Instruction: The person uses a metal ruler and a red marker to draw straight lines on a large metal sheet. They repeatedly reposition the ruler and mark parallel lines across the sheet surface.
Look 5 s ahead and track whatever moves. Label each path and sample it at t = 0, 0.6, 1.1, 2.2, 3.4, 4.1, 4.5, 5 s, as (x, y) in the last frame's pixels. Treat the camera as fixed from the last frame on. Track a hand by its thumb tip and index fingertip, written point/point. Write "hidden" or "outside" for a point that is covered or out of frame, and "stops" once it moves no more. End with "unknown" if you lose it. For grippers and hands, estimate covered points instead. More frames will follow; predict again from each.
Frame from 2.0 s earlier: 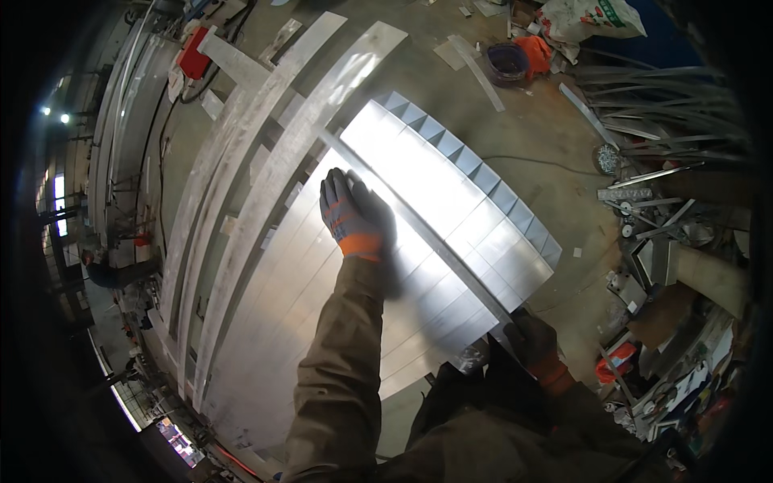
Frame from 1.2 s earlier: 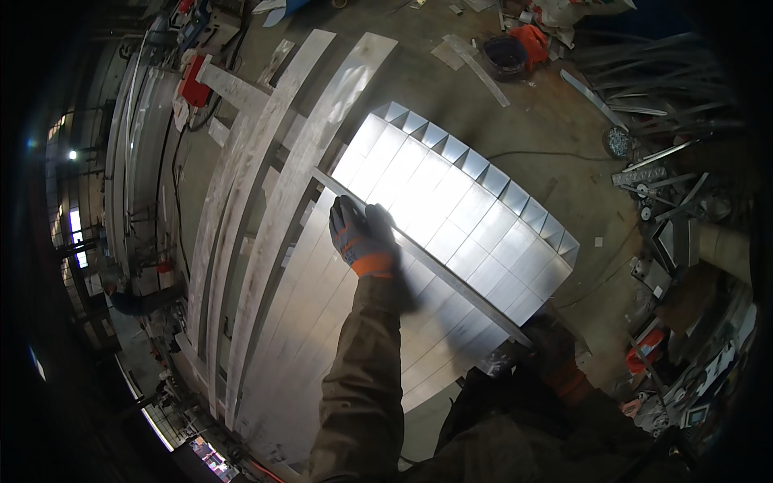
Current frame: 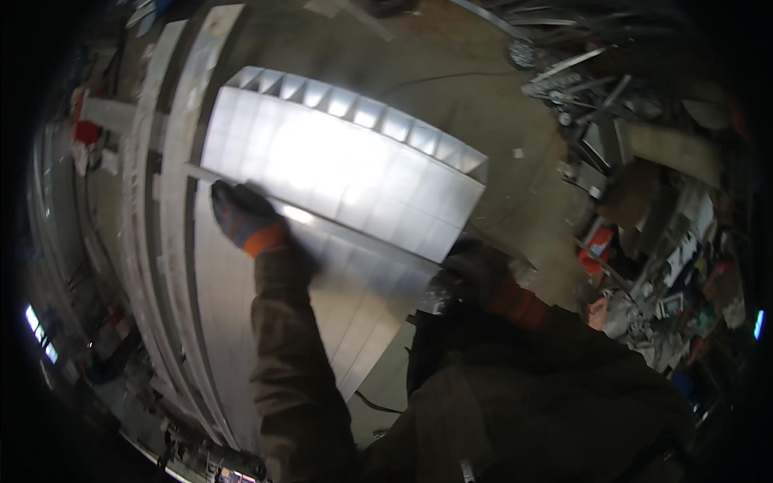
red marker: hidden (449, 288) (449, 287) hidden hidden hidden (462, 277) (452, 248)
left hand: (243, 184)/(223, 181) (234, 189)/(213, 184) (232, 188)/(212, 183) (242, 186)/(221, 185) (256, 182)/(222, 184) (246, 184)/(223, 179) (288, 212)/(218, 181) (302, 211)/(223, 180)
right hand: (448, 279)/(451, 264) (442, 289)/(437, 270) (443, 290)/(437, 267) (449, 283)/(448, 267) (457, 279)/(451, 267) (455, 279)/(452, 264) (449, 276)/(452, 265) (457, 218)/(446, 207)

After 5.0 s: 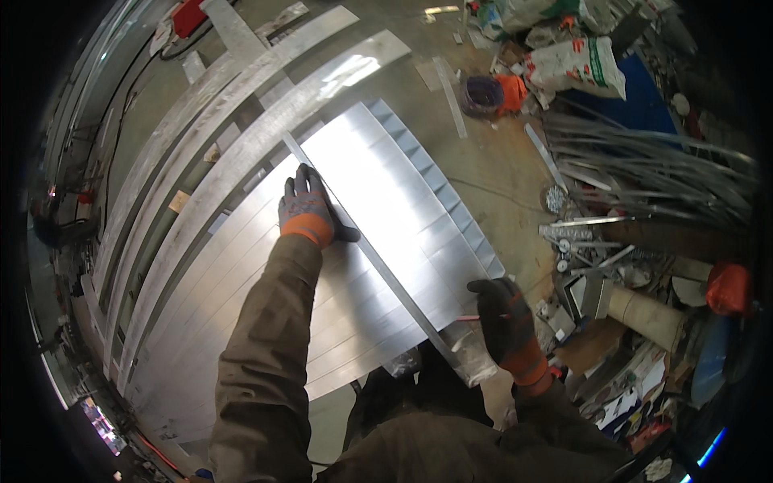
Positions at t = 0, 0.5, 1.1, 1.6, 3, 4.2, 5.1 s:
long metal ruler: (371, 256) (367, 242) (370, 244) (375, 250) (376, 243) (341, 265) (339, 265)
red marker: (469, 319) (341, 174) (337, 181) (384, 243) hidden hidden hidden
left hand: (350, 236)/(303, 168) (328, 211)/(312, 168) (339, 221)/(314, 170) (357, 235)/(311, 168) (360, 229)/(313, 160) (325, 250)/(283, 193) (319, 238)/(285, 192)
right hand: (483, 300)/(477, 290) (339, 176)/(338, 167) (327, 183)/(330, 172) (387, 248)/(386, 241) (441, 344)/(448, 332) (408, 366)/(417, 354) (407, 369)/(418, 355)

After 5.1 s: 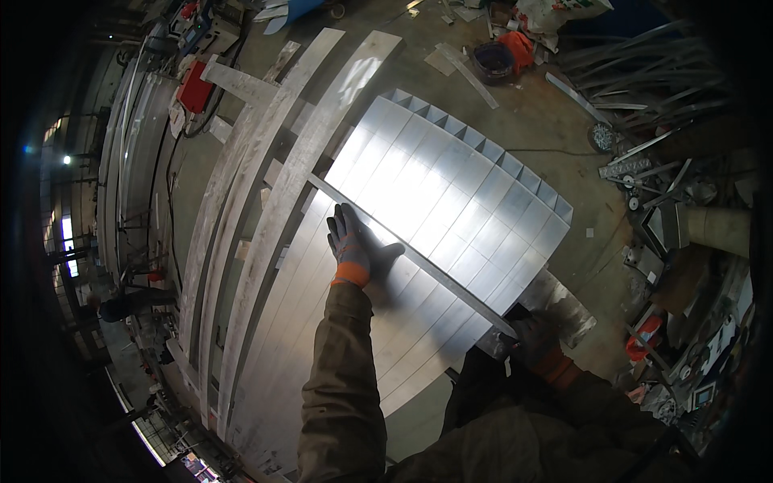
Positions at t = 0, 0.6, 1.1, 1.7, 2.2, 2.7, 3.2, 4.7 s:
red marker: hidden (509, 330) (505, 332) (506, 329) (506, 328) (474, 288) (418, 222) (476, 285)
left hand: (388, 237)/(343, 204) (381, 246)/(334, 201) (378, 245)/(333, 201) (377, 246)/(333, 201) (376, 247)/(333, 202) (395, 248)/(339, 206) (406, 248)/(346, 204) (401, 244)/(345, 199)
right hand: (504, 342)/(512, 325) (496, 331)/(499, 320) (494, 331)/(498, 321) (494, 331)/(497, 322) (493, 330)/(495, 320) (515, 324)/(515, 314) (425, 235)/(420, 217) (486, 289)/(476, 279)

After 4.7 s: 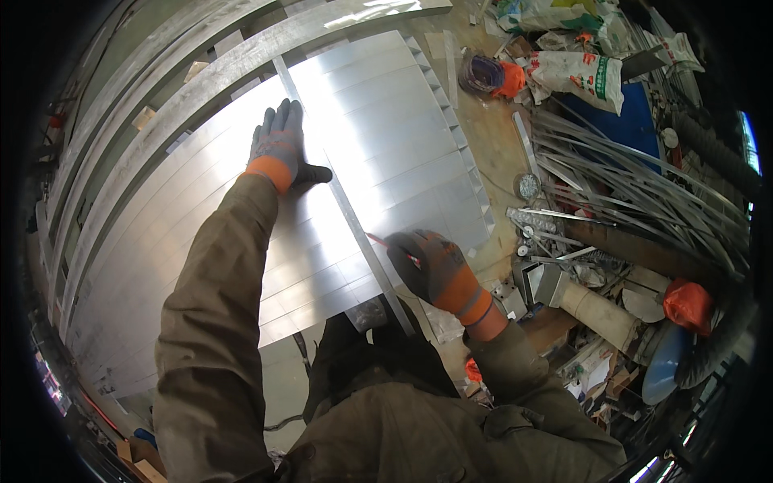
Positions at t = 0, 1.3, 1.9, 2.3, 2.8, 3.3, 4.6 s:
long metal ruler: (339, 196) (309, 193) (298, 199) stops
left hand: (320, 174)/(291, 102) (295, 167)/(262, 112) (274, 146)/(254, 119) unknown
right hand: (399, 256)/(394, 242) (363, 317)/(376, 309) (354, 317)/(366, 311) (353, 318)/(365, 310) (351, 318)/(361, 307) (350, 313)/(356, 308) (354, 310)/(358, 306)

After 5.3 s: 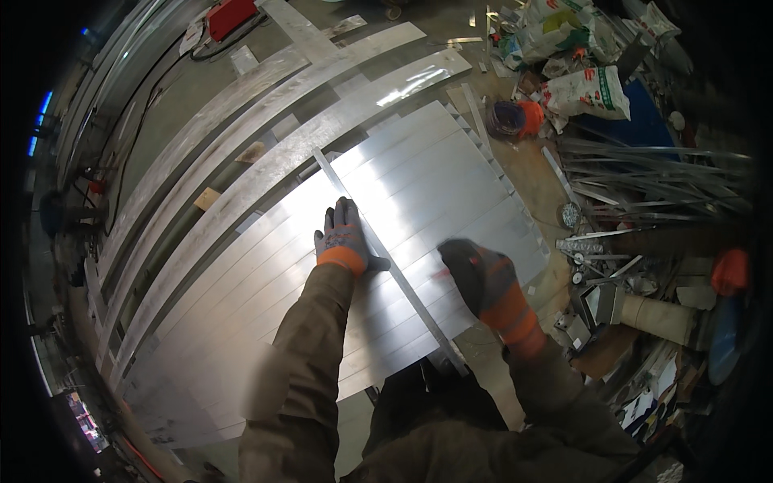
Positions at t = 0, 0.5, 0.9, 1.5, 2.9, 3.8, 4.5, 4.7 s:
long metal ruler: (386, 260) (386, 258) (390, 264) (393, 269) (354, 274) stops
red marker: (444, 273) (361, 192) (368, 207) (452, 318) hidden hidden hidden hidden
left hand: (385, 267)/(347, 200) (388, 268)/(353, 203) (388, 265)/(351, 201) (382, 264)/(346, 198) (345, 273)/(310, 218) (340, 268)/(308, 214) stops
right hand: (454, 267)/(448, 253) (359, 196)/(360, 187) (368, 209)/(369, 203) (459, 317)/(453, 312) (419, 367)/(425, 371) (415, 367)/(422, 372) stops

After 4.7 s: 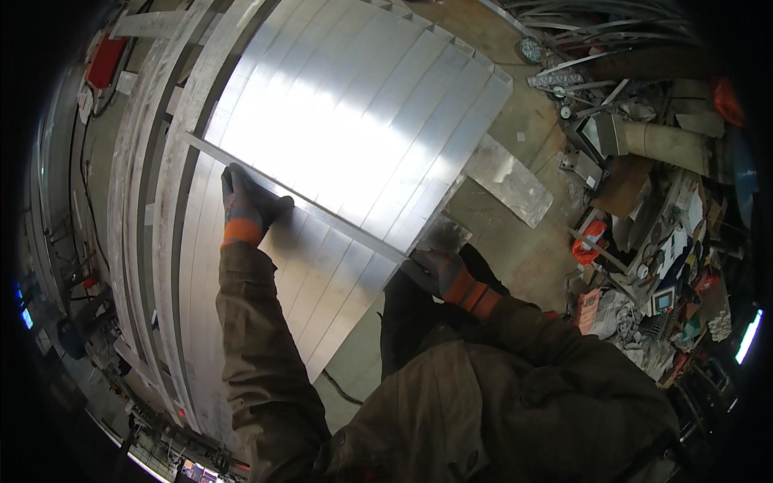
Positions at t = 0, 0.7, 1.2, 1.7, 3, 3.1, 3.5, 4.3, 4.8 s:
left hand: (289, 198)/(231, 167) (288, 199)/(231, 164) (287, 198)/(230, 166) (286, 197)/(231, 167) (294, 200)/(239, 171) (294, 200)/(237, 169) (296, 202)/(233, 170) (306, 198)/(246, 162) (307, 197)/(250, 159)
right hand: (404, 266)/(420, 270) (405, 266)/(419, 268) (404, 266)/(416, 266) (405, 265)/(406, 260) (409, 266)/(411, 260) (409, 266)/(411, 260) (411, 267)/(411, 259) (276, 176)/(275, 161) (237, 153)/(236, 144)

